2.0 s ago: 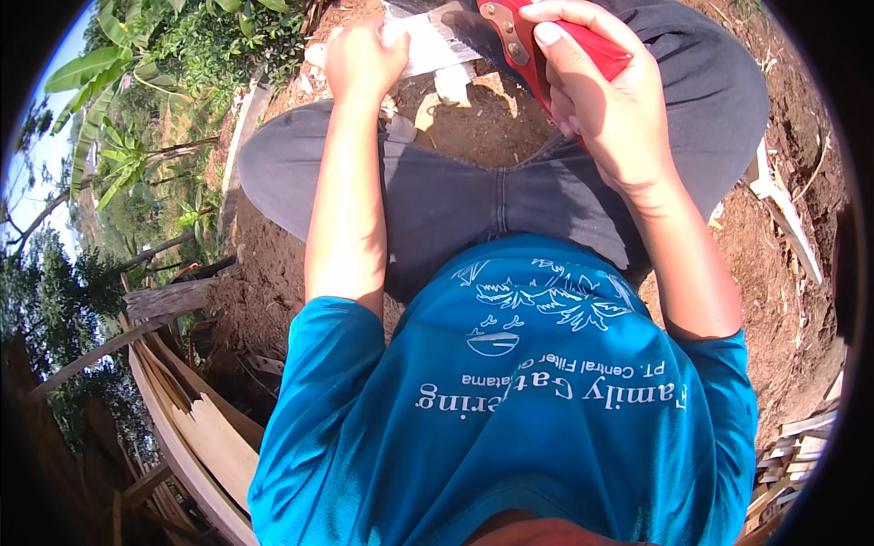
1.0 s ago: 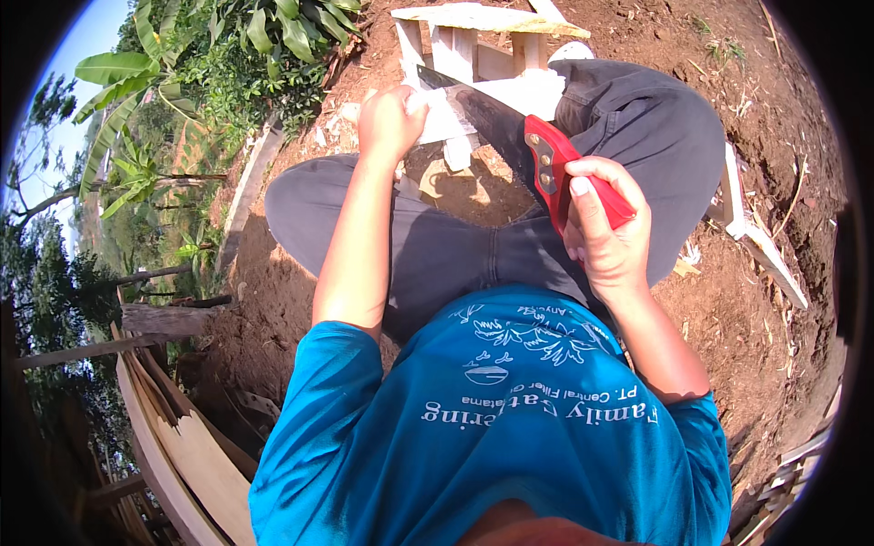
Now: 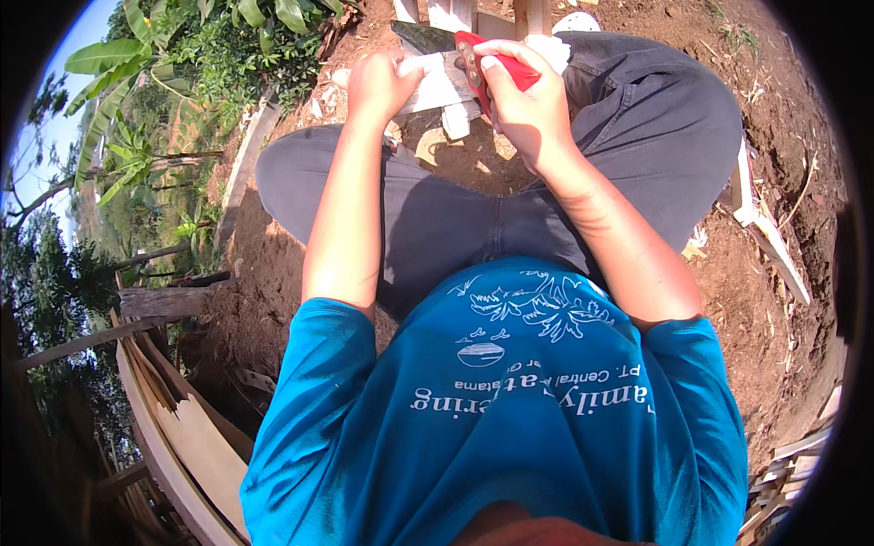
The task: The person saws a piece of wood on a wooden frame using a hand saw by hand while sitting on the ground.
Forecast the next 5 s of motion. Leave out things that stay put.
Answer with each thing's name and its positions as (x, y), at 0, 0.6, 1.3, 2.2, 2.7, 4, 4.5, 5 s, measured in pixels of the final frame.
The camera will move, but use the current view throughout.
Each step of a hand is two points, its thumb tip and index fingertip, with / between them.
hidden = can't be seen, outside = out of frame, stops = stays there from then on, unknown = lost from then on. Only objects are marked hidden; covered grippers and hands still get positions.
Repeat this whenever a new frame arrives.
hand saw with red handle: (467, 64) (466, 58) (473, 70) (553, 143) (475, 85) (480, 70) (544, 119) (468, 82)
right hand: (486, 64)/(473, 53) (486, 51)/(476, 46) (480, 57)/(471, 50) (609, 167)/(596, 152) (484, 70)/(475, 66) (471, 20)/(465, 34) (605, 131)/(589, 114) (467, 49)/(463, 47)

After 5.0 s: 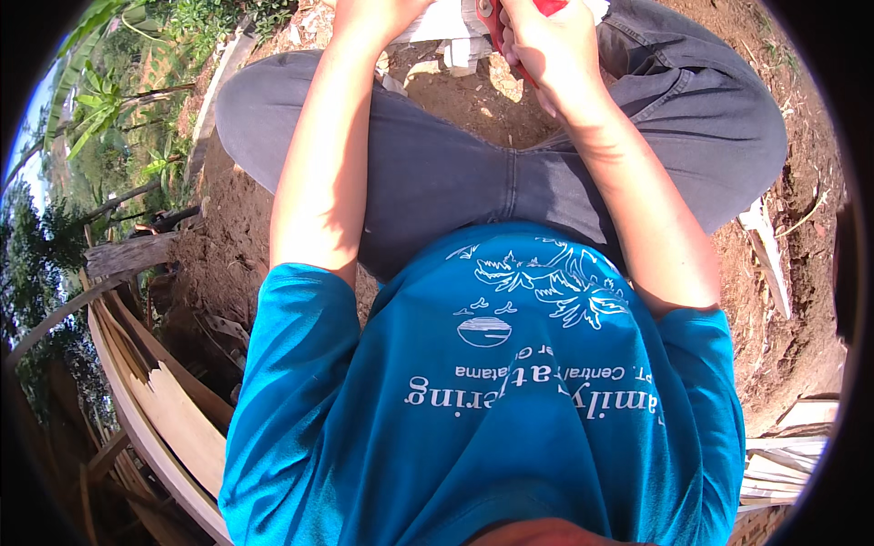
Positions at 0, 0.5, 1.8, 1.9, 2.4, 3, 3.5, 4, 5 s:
hand saw with red handle: (492, 14) (516, 12) (484, 20) (499, 15) (498, 33) (503, 24) (552, 46) (490, 31) (505, 35)
right hand: outside outside outside outside outside outside (608, 55)/(589, 33) outside outside

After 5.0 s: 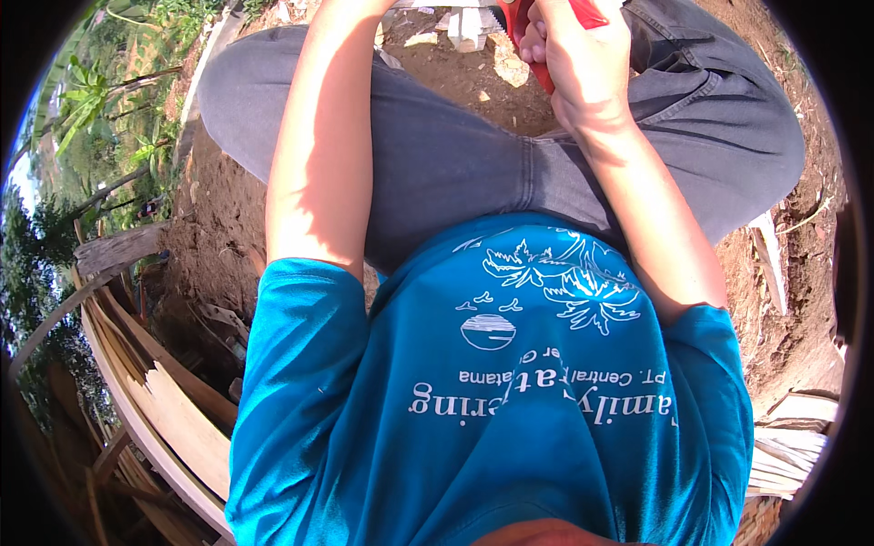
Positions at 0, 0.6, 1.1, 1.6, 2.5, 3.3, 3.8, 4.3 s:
hand saw with red handle: (516, 16) (542, 26) (499, 9) (527, 27) outside outside outside outside
pale wooden frame: (468, 27) (468, 27) (468, 27) (468, 27) (468, 27) (468, 27) (468, 27) outside
short pale wood piece: hidden hidden outside outside outside (391, 20) (513, 33) (513, 33)
left hand: outside outside outside outside outside (397, 4)/(382, 3) outside unknown
right hand: outside (591, 19)/(572, 5) outside outside outside unknown

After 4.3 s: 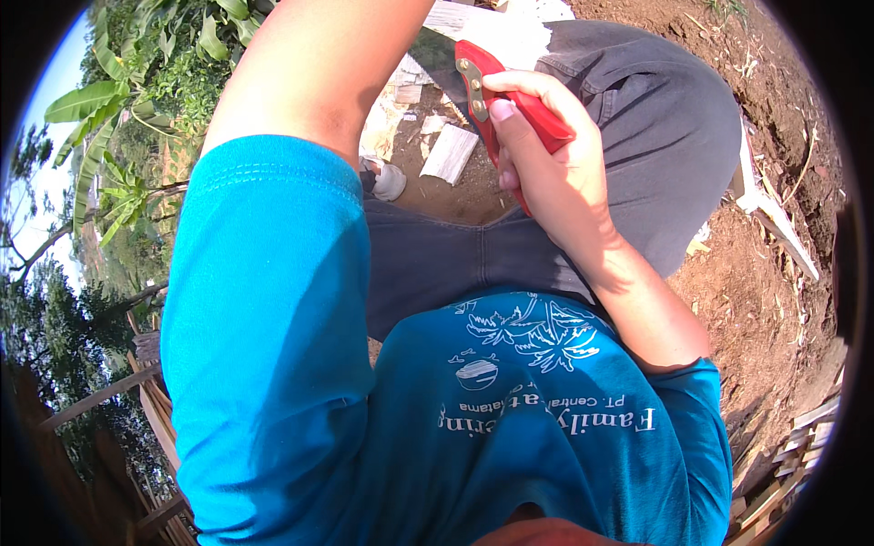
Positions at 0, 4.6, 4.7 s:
hand saw with red handle: (472, 85) (436, 86) (430, 88)
pale wooden frame: (478, 27) (355, 95) (353, 93)
left hand: outside (271, 108)/(253, 110) (272, 107)/(250, 108)
right hand: (499, 111)/(485, 92) (451, 123)/(451, 74) (444, 123)/(446, 73)

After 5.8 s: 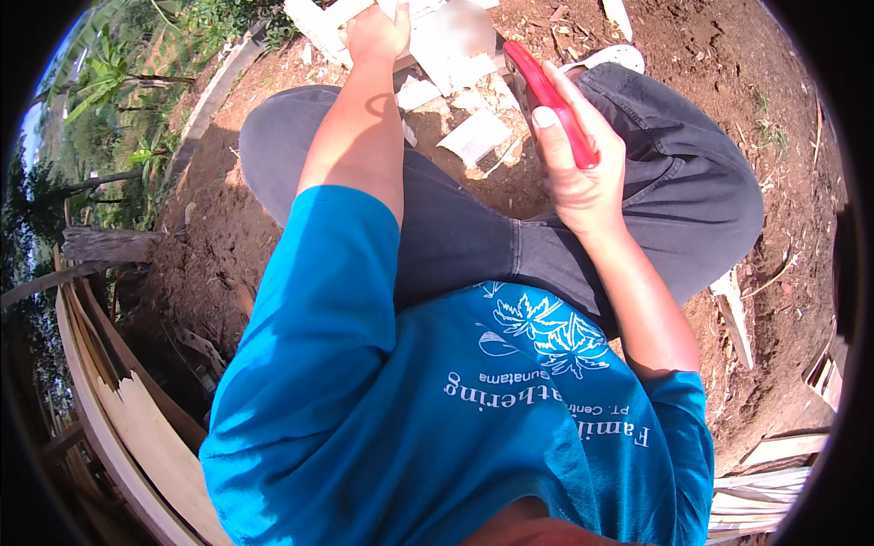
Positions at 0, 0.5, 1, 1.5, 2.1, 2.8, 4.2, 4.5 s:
hand saw with red handle: (520, 71) (525, 75) (548, 50) (538, 29) (621, 83) (564, 78) (600, 124) (600, 157)
pale wooden frame: (423, 34) (431, 39) (430, 35) (422, 27) (430, 60) (431, 75) (458, 76) (450, 78)
left hand: (403, 14)/(396, 14) (441, 25)/(422, 6) (430, 25)/(401, 14) (431, 31)/(406, 18) (419, 21)/(392, 20) (422, 28)/(393, 34) (425, 23)/(412, 28) (423, 21)/(409, 27)
right hand: (535, 111)/(548, 66) (544, 113)/(552, 75) (565, 95)/(565, 57) (548, 63)/(550, 31) (655, 132)/(642, 77) (597, 138)/(592, 76) (658, 211)/(663, 140) (647, 229)/(653, 166)

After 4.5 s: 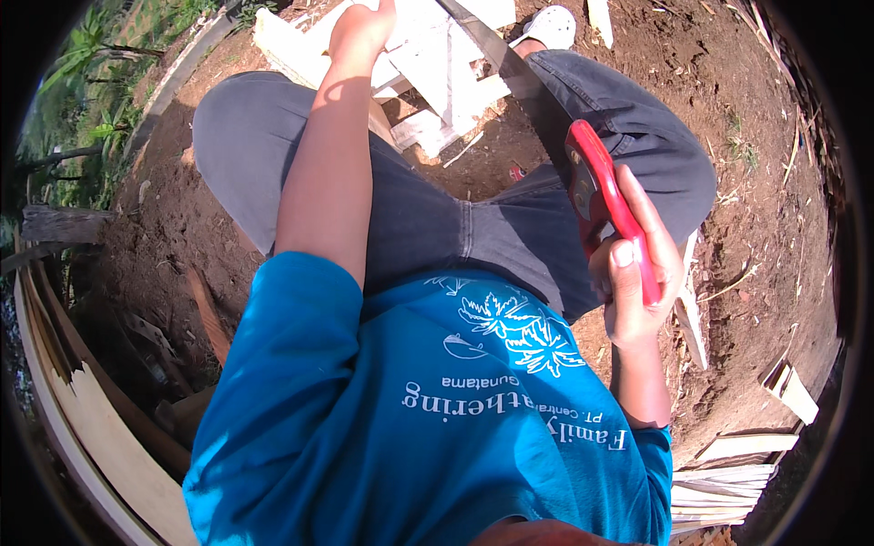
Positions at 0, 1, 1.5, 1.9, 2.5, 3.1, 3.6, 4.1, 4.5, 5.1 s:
hand saw with red handle: (571, 153) (515, 73) (509, 64) (531, 80) (554, 129) (542, 114) (561, 139) (522, 67) (513, 62) (555, 138)
left hand: (397, 6)/(381, 11) (398, 5)/(380, 14) (402, 2)/(383, 15) outside/(375, 17) (380, 3)/(363, 22) (377, 5)/(364, 22) (372, 6)/(362, 21) (381, 4)/(371, 18) unknown
right hand: (615, 227)/(624, 166) (544, 133)/(551, 79) (536, 124)/(543, 75) (563, 154)/(569, 99) (571, 191)/(575, 130) (579, 187)/(586, 132) (582, 202)/(589, 145) (544, 137)/(554, 85) (538, 134)/(546, 83) (576, 200)/(587, 141)

